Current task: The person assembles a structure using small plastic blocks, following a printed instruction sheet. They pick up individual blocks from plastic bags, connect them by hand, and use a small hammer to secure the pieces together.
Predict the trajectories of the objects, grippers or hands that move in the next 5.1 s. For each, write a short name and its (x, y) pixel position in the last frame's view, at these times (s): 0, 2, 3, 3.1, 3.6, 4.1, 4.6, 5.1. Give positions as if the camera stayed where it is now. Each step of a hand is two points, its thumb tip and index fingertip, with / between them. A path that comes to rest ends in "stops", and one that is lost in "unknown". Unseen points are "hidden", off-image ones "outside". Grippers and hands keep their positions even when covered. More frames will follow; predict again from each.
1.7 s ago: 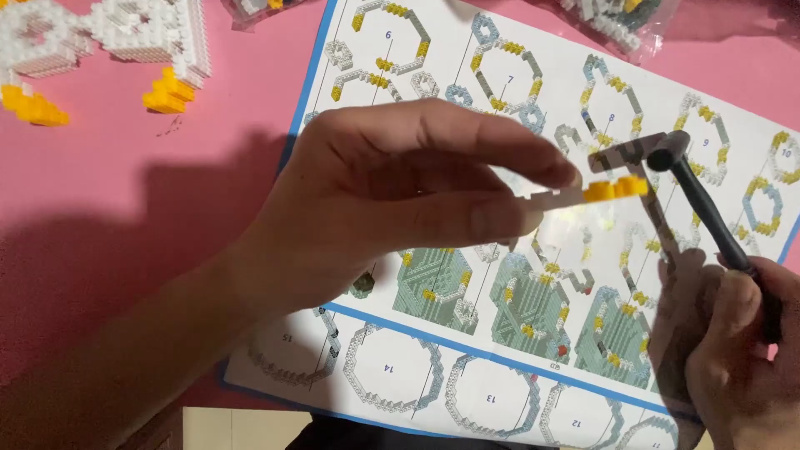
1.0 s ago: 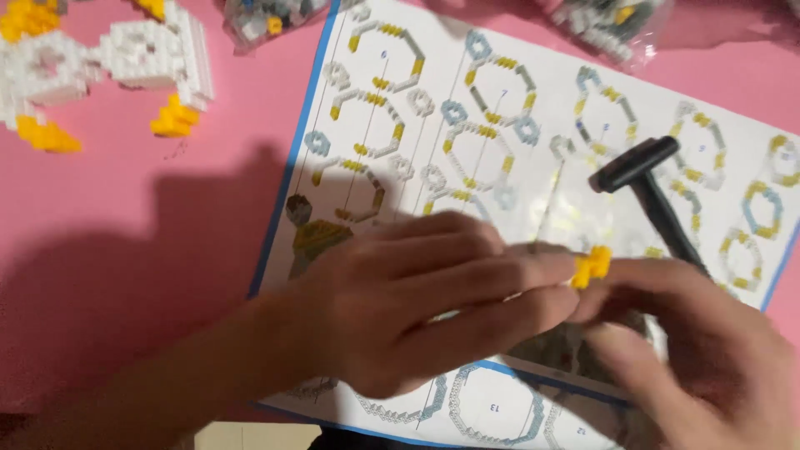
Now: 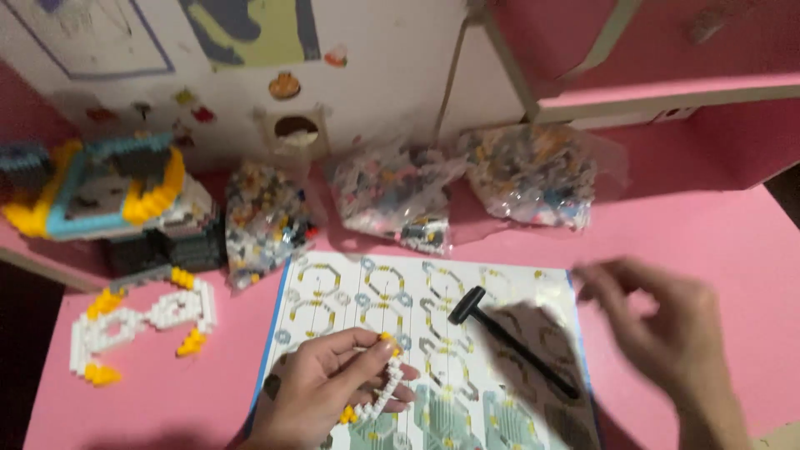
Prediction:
curved white and yellow block strip: (382, 395) (359, 361) (367, 372) (367, 385) (370, 402) (364, 421) (370, 431) (371, 432)
small yellow block: hidden (518, 321) (427, 356) (426, 352) (426, 367) (426, 379) (428, 398) (423, 400)
left hand: (382, 352)/(398, 355) (352, 331)/(369, 328) (364, 353)/(378, 341) (371, 360)/(384, 347) (380, 381)/(390, 372) (379, 398)/(388, 391) (380, 415)/(391, 411) (382, 417)/(391, 412)
right hand: (581, 281)/(575, 274) (518, 335)/(504, 305) (434, 359)/(422, 344) (434, 359)/(422, 342) (434, 375)/(428, 362) (438, 378)/(428, 374) (441, 395)/(428, 388) (437, 399)/(423, 393)

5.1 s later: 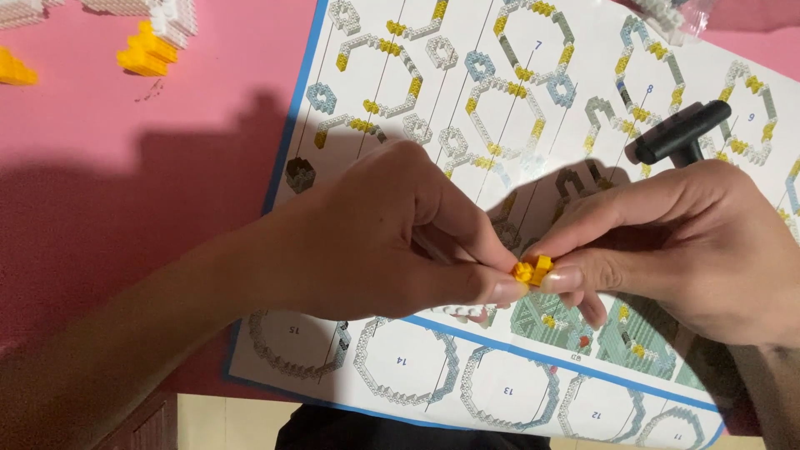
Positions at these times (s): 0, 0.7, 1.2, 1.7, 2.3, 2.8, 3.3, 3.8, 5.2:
curved white and yellow block strip: (472, 310) (471, 311) (477, 300) (496, 268) (497, 275) (497, 287) (484, 284) (488, 282) (506, 296)
small yellow block: (541, 269) (540, 270) (527, 261) (516, 262) (517, 271) (517, 286) (503, 280) (505, 277) (526, 293)
left hand: (503, 298)/(507, 287) (501, 298)/(506, 293) (492, 290)/(501, 282) (487, 288)/(477, 302) (490, 292)/(415, 307) (479, 304)/(410, 311) (471, 297)/(376, 270) (472, 293)/(377, 277) (494, 313)/(493, 328)
right hand: (567, 275)/(544, 259) (567, 271)/(551, 258) (559, 268)/(549, 253) (553, 271)/(532, 254) (550, 279)/(533, 260) (551, 296)/(533, 276) (530, 296)/(516, 279) (524, 293)/(513, 276) (557, 302)/(539, 288)

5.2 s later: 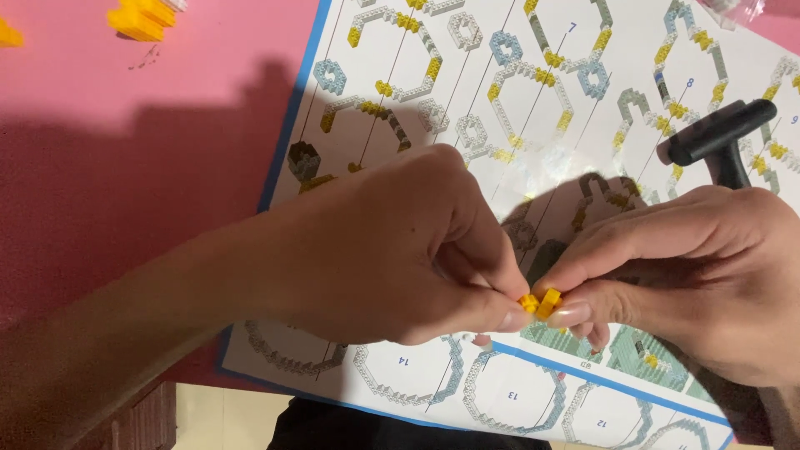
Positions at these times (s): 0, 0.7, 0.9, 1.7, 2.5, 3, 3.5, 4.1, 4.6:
small black hammer: (728, 165) (728, 165) (728, 165) (728, 165) (728, 165) (728, 165) (728, 165) outside (622, 295)
curved white and yellow block strip: (526, 304) (526, 302) (527, 300) (511, 289) (514, 291) (518, 296) (513, 249) (523, 260) (520, 269)
small yellow block: (549, 302) (548, 301) (549, 299) (530, 285) (532, 286) (536, 284) (563, 232) (565, 249) (553, 254)
left hand: (513, 322)/(509, 337) (513, 324)/(507, 340) (515, 322)/(499, 341) (506, 311)/(436, 330) (495, 311)/(436, 301) (493, 313)/(429, 309) (521, 314)/(571, 143) (544, 423)/(484, 220) (540, 423)/(486, 218)
right hand: (574, 308)/(556, 292) (573, 303)/(556, 289) (573, 303)/(557, 290) (556, 299)/(542, 278) (552, 314)/(540, 290) (549, 316)/(549, 293) (640, 275)/(653, 216) outside (690, 379)/(684, 364)

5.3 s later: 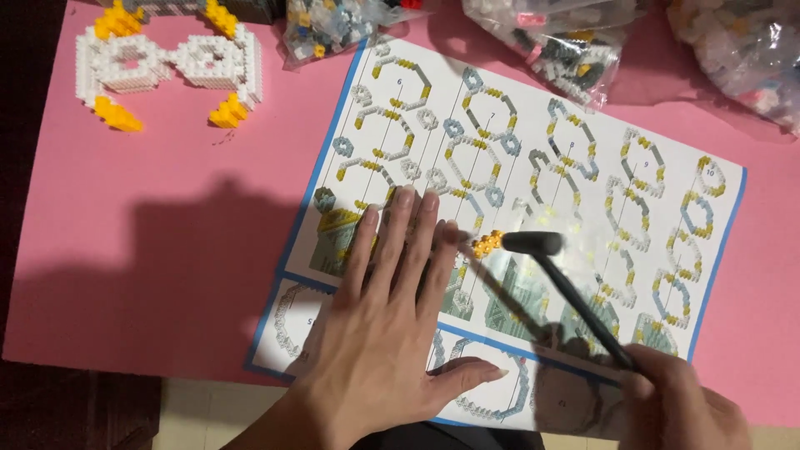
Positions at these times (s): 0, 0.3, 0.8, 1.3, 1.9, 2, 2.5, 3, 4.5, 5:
small black hammer: (572, 295) (598, 296) (558, 289) (569, 293) (567, 301) (556, 296) (555, 295) (531, 304) (650, 237) (650, 237)
curved white and yellow block strip: (470, 250) (472, 250) (468, 252) (466, 254) (461, 251) (461, 251) (463, 259) (466, 250) (440, 353) (477, 440)
left hand: (500, 369)/(441, 220) (499, 367)/(443, 219) (495, 366)/(441, 221) (495, 367)/(441, 219) (493, 365)/(428, 217) (494, 366)/(428, 217) (489, 378)/(435, 215) (492, 380)/(429, 209) (459, 389)/(430, 355) (471, 437)/(450, 369)
right hand: (627, 363)/(631, 356) (640, 358)/(646, 353) (635, 367)/(641, 361) (634, 373)/(638, 363) (626, 367)/(635, 364) (618, 363)/(624, 362) (621, 367)/(627, 363) (602, 373)/(609, 371) (581, 383)/(589, 357) (512, 418)/(511, 385)

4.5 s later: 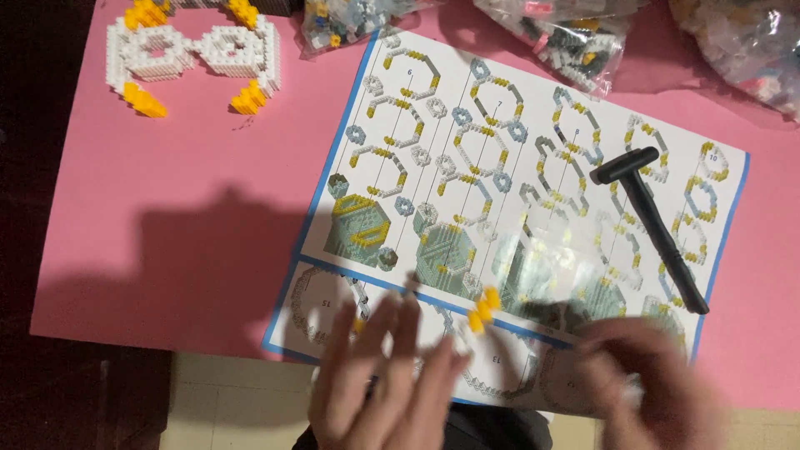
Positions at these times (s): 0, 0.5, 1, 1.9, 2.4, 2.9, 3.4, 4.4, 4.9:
curved white and yellow block strip: (450, 328) (486, 416) (482, 386) (444, 334) (448, 332) (447, 338) (448, 330) (443, 306) (461, 177)
left hand: (469, 362)/(440, 328) (483, 401)/(461, 337) (474, 375)/(474, 360) (433, 315)/(427, 304) (436, 315)/(438, 304) (434, 323)/(433, 308) (435, 320)/(438, 310) (462, 298)/(458, 270) (482, 136)/(485, 138)
right hand: (588, 359)/(595, 334) (520, 394)/(519, 363) (516, 395)/(525, 365) (484, 321)/(484, 284) (513, 290)/(513, 256) (504, 281)/(509, 244) (488, 288)/(484, 251) (525, 302)/(521, 281) outside

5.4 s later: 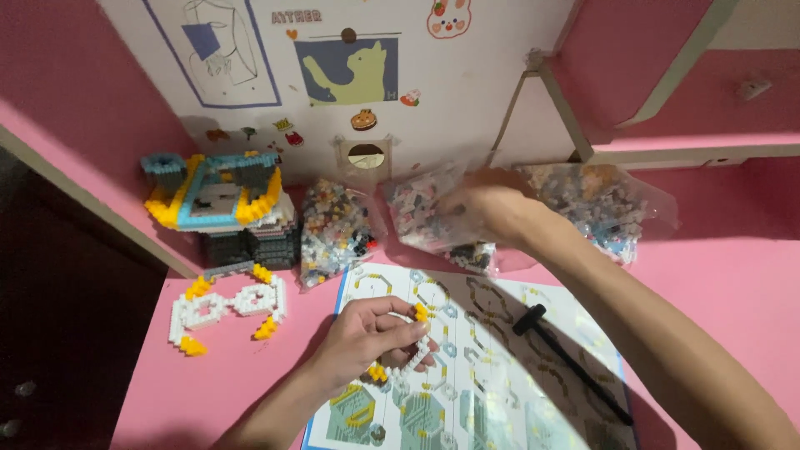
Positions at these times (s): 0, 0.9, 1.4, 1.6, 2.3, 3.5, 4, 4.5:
curved white and yellow block strip: (415, 357) (408, 363) (412, 360) (415, 362) (417, 369) (405, 389) stops
small light blue block: hidden (458, 316) (452, 314) (449, 329) (460, 354) (449, 370) stops
left hand: (418, 327)/(422, 324) (417, 347)/(425, 334) (420, 340)/(427, 334) (422, 342)/(429, 334) (420, 354)/(428, 343) (419, 373)/(419, 379) (421, 378)/(427, 376) (419, 381)/(428, 379)
right hand: (449, 236)/(441, 210) (467, 325)/(454, 312) (457, 323)/(450, 315) (459, 333)/(452, 325) (470, 359)/(465, 346) (465, 366)/(455, 354) stops

